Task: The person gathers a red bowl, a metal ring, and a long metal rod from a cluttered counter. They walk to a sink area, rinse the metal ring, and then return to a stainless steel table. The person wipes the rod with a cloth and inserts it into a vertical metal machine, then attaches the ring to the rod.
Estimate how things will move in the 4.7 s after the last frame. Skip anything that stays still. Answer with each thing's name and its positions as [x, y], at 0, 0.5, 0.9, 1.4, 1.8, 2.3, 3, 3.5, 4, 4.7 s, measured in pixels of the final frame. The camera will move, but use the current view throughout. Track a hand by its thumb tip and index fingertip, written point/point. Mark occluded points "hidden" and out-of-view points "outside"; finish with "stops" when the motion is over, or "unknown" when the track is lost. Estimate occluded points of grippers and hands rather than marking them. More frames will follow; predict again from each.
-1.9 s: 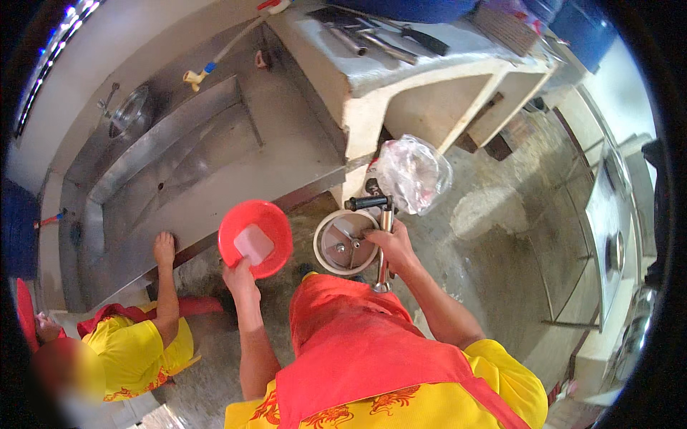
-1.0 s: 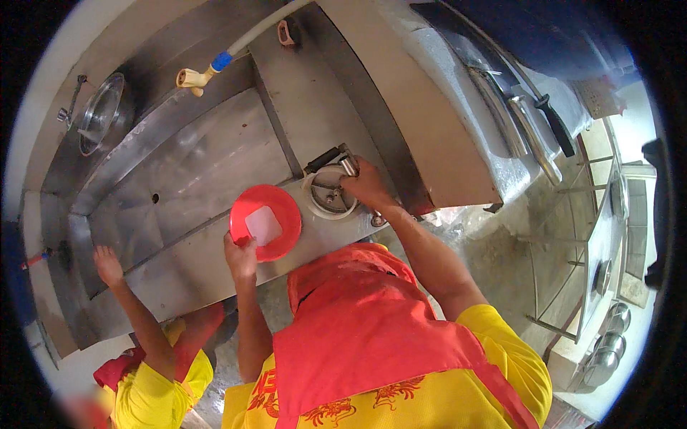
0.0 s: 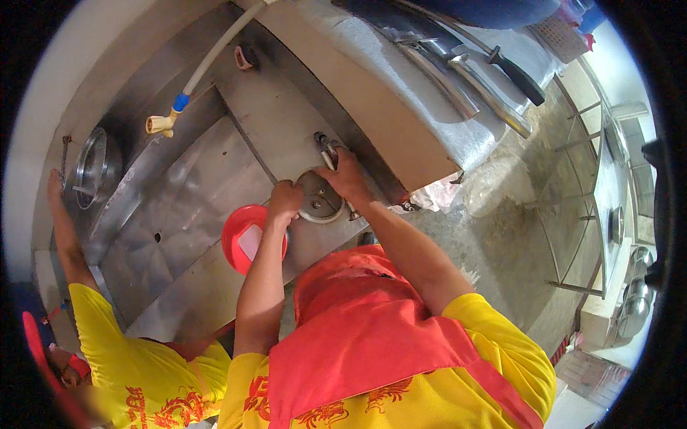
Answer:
round three-spoked metal plate with white rim: [319, 195] [301, 202] [311, 211] [373, 247] [410, 262] [435, 273] [445, 263] [452, 272] [458, 274] [476, 280]
metal crank with black grip: [325, 150] [315, 162] [326, 171] stops
flanged steel tube: [339, 184] [335, 196] [330, 199] [323, 204] stops
left hand: [301, 187]/[296, 191] [289, 192]/[279, 198] [291, 202]/[290, 212] [340, 236]/[336, 225] [386, 245]/[383, 232] [416, 260]/[415, 246] [441, 305]/[461, 292] [441, 250]/[442, 233] [450, 245]/[451, 240] [458, 272]/[463, 253]
right hand: [316, 170]/[331, 148] [325, 183]/[329, 157] [334, 198]/[333, 184] [395, 237]/[384, 221] [432, 257]/[419, 235] [456, 249]/[437, 241] [478, 221]/[434, 225] [469, 248]/[449, 230] [475, 254]/[458, 238] [484, 254]/[481, 248]

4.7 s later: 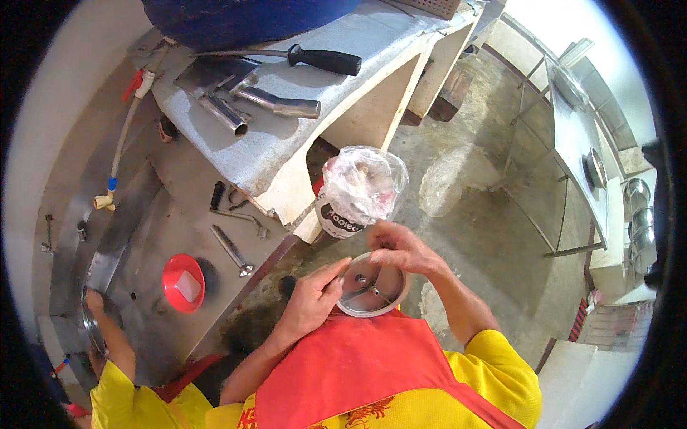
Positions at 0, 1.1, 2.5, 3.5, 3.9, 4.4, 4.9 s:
round three-spoked metal plate with white rim: [370, 284] [347, 239] [208, 329] [192, 334] [187, 312] [179, 308] [164, 317]
left hand: [341, 280]/[346, 259] [325, 260]/[331, 256] [197, 362]/[181, 335] [166, 314]/[172, 301] [162, 307]/[169, 297] [159, 296]/[165, 295] [143, 306]/[152, 299]
right hand: [369, 254]/[372, 249] [363, 221]/[361, 207] [215, 299]/[210, 284] [179, 311]/[171, 297] [191, 306]/[187, 290] [178, 304]/[176, 284] [176, 310]/[167, 296]

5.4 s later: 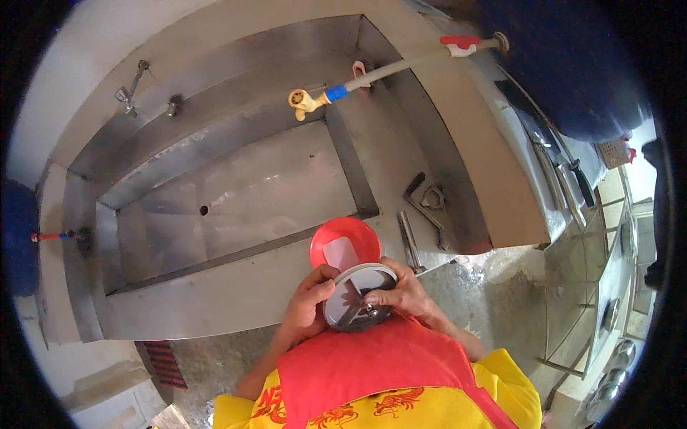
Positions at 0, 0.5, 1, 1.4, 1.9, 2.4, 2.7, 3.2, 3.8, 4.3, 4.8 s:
round three-spoked metal plate with white rim: [361, 297] [353, 301] [347, 300] [348, 302] [355, 256] [355, 248] [363, 253] [362, 256] [362, 245] [359, 163] [316, 141]
left hand: [331, 282]/[338, 277] [336, 273]/[340, 271] [320, 282]/[332, 276] [348, 277]/[347, 275] [334, 226]/[332, 232] [353, 216]/[354, 221] [362, 209]/[359, 218] [348, 207]/[359, 209] [344, 231]/[346, 204] [301, 152]/[300, 124] [299, 106]/[289, 100]
right hand: [366, 298]/[365, 275] [356, 297]/[352, 268] [362, 312]/[354, 280] [365, 310]/[356, 278] [362, 261]/[367, 231] [361, 249]/[360, 218] [372, 234]/[367, 216] [369, 226]/[362, 215] [371, 221]/[362, 210] [375, 156]/[378, 149] [331, 131]/[336, 126]

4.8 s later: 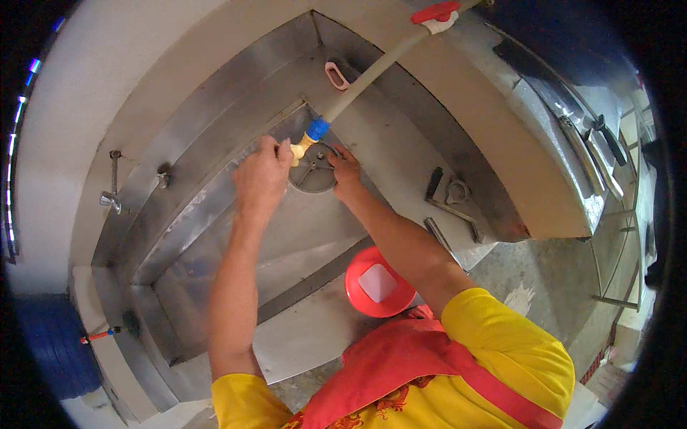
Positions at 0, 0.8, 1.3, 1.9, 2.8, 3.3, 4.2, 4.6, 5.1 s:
red plastic bowl with sponge: [379, 282] [379, 282] [379, 282] [379, 282] [306, 166] [300, 168] [301, 195] [345, 174] [352, 121]
round three-spoked metal plate with white rim: [315, 167] [306, 181] [294, 184] [365, 149] [391, 150] stops
left hand: [280, 150]/[267, 145] [293, 162]/[289, 153] [275, 163]/[276, 159] [305, 162]/[312, 165] [284, 165]/[278, 159] [323, 168]/[315, 151] [280, 181]/[282, 173] [304, 176]/[307, 165] [360, 147]/[361, 135]
right hand: [327, 152]/[330, 144] [318, 144]/[295, 150] [294, 156]/[280, 161] [375, 160]/[357, 145] [327, 149]/[319, 150] [325, 150]/[318, 148] [273, 177]/[272, 168] [294, 172]/[295, 167] [428, 213]/[430, 187]

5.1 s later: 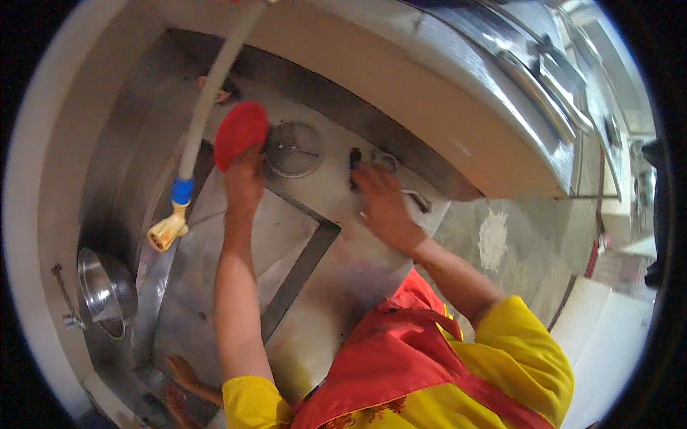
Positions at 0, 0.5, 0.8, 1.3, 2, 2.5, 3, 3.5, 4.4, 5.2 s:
red plastic bowl with sponge: [240, 136] [258, 114] stops
metal crank with black grip: [357, 177] [370, 185] [290, 204] [233, 224] [225, 200] [248, 236] [217, 241] [250, 257] [241, 255] [250, 225]
flanged steel tube: [385, 230] [385, 230] [385, 230] [385, 230] [385, 230] [275, 230] [230, 215] [231, 227] [236, 254] [247, 217]
small metal locking ring: [383, 163] [390, 166] [354, 168] [290, 173] [211, 184] [240, 215] [241, 226] [241, 238] hidden hidden
left hand: [262, 157]/[259, 143] [251, 140]/[244, 133] [194, 192]/[201, 184] [192, 212]/[193, 210] [192, 182]/[198, 185] [218, 203]/[223, 195] [215, 219]/[219, 217] [231, 231]/[237, 225] [210, 193]/[213, 182] [213, 181]/[217, 174]
right hand: [361, 203]/[353, 174] [389, 190]/[375, 171] [281, 196]/[269, 179] [197, 209]/[200, 195] [282, 243]/[267, 226] [270, 227]/[270, 223] [212, 186]/[214, 189] [203, 210]/[206, 192] [197, 236]/[189, 225] [182, 219]/[171, 221]

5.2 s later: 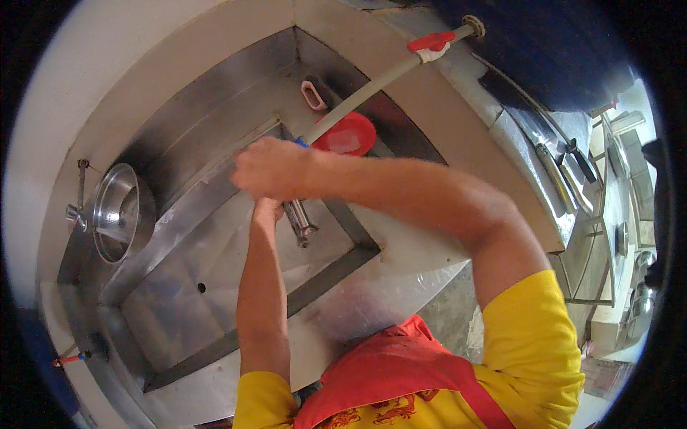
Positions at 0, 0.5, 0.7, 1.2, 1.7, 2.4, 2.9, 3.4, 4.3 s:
red plastic bowl with sponge: [345, 136] [338, 139] [337, 140] [271, 244] [250, 275] [329, 297] [325, 376] outside outside
round three-spoked metal plate with white rim: [363, 175] [363, 175] [360, 177] [373, 182] [314, 249] [297, 242] [337, 263] [359, 345] hidden
metal crank with black grip: [294, 225] [289, 147] [293, 151] [243, 264] [228, 266] [284, 311] [294, 357] outside outside
flanged steel tube: [299, 216] [312, 185] [320, 188] [266, 289] [228, 311] [297, 362] [347, 393] outside outside
left hand: [279, 173]/[282, 170] [314, 151]/[312, 152] [320, 152]/[316, 155] [258, 251]/[256, 258] [247, 265]/[241, 267] [335, 289]/[322, 271] [313, 339]/[314, 341] [369, 425]/[366, 426] outside
right hand: [265, 184]/[253, 181] [341, 195]/[354, 164] [351, 206]/[357, 176] [362, 197]/[367, 183] [318, 240]/[314, 225] [321, 231]/[310, 220] [321, 283]/[320, 253] [354, 354]/[342, 327] [348, 385]/[344, 382]

